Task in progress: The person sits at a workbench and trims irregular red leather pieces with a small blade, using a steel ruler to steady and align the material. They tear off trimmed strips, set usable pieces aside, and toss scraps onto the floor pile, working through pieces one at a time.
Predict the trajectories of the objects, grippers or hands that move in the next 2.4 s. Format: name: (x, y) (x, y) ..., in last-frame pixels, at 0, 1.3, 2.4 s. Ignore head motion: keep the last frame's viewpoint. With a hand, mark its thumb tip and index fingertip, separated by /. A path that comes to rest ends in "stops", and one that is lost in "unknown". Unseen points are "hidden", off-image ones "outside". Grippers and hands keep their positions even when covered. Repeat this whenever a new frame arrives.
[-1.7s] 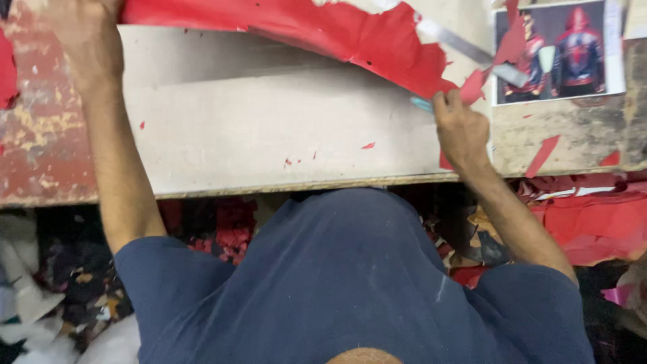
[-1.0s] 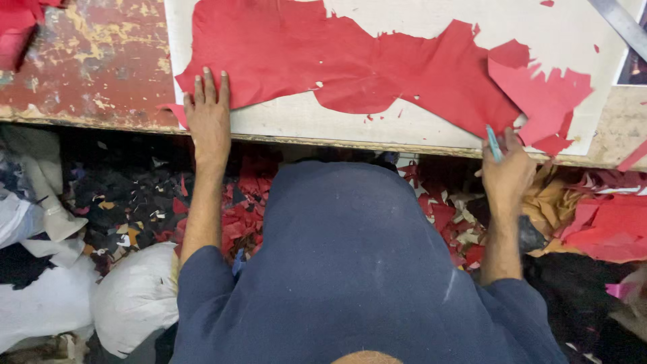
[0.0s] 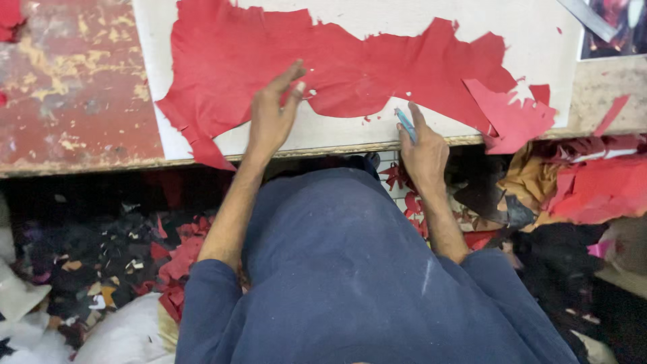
small teal-handled blade: (406, 125) (511, 91) (500, 90)
left hand: (305, 87)/(299, 58) (210, 20)/(156, 8) (231, 29)/(171, 2)
right hand: (402, 125)/(415, 106) (497, 82)/(522, 68) (502, 90)/(517, 65)

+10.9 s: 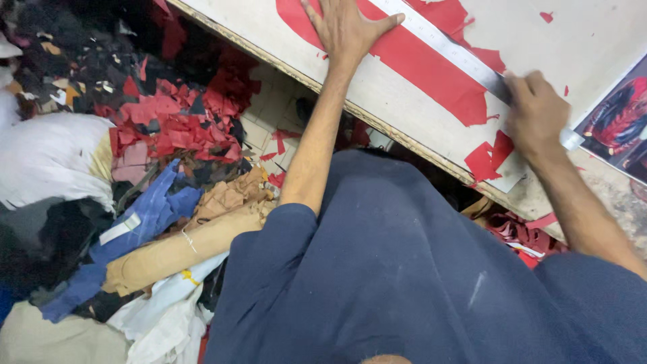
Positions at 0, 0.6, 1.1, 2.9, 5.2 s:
small teal-handled blade: hidden (570, 60) (486, 102) hidden outside
steel ruler: (460, 58) (465, 62) (529, 13) outside outside
left hand: (404, 14)/outside (405, 20)/outside outside outside (190, 331)/(142, 317)
right hand: (521, 98)/(507, 82) (551, 79)/(557, 65) (485, 100)/(499, 90) (300, 41)/(312, 25) outside

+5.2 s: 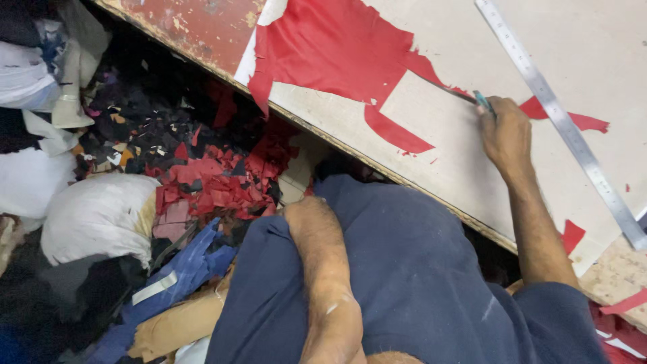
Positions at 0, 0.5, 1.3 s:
small teal-handled blade: (484, 102) (396, 81) (421, 90)
left hand: outside (368, 155)/(362, 125) (297, 42)/(290, 4)
right hand: (480, 107)/(484, 102) (392, 89)/(397, 89) (410, 84)/(425, 95)

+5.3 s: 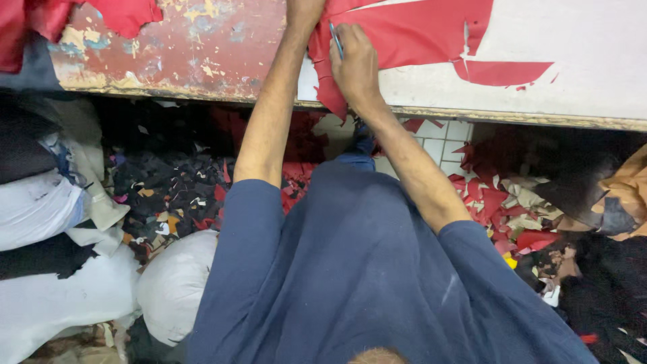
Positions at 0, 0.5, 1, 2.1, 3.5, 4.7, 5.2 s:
long ragged red leather piece: (404, 28) (404, 28) hidden (519, 47) (323, 107) hidden hidden
small teal-handled blade: (337, 40) (371, 21) (407, 1) outside outside stops
small rectangular red leather panel: hidden hidden (390, 40) (641, 178) outside stops
right hand: (330, 31)/(335, 21) (351, 106)/(347, 89) (388, 16)/outside outside outside outside unknown

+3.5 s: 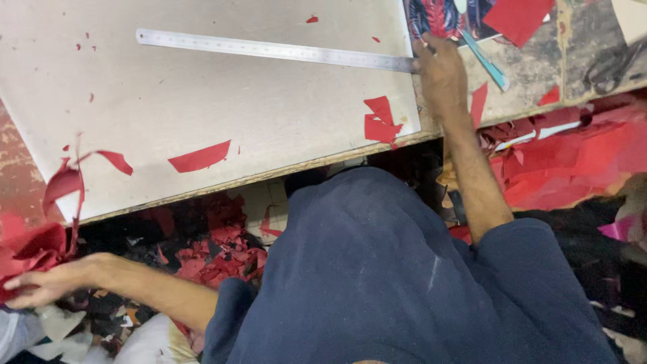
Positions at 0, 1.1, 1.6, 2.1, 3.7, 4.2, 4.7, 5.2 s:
steel ruler: (283, 52) (344, 33) stops
red leather piece with rectangular cutouts: hidden hidden hidden outside (207, 318) (117, 238) (114, 59) (129, 46)
left hand: outside (117, 227)/(105, 215) (135, 128)/(133, 114) (165, 221)/(145, 202) (171, 332)/(173, 317) outside (36, 73)/outside (48, 123)/(28, 127)
right hand: (421, 63)/(419, 40) outside unknown

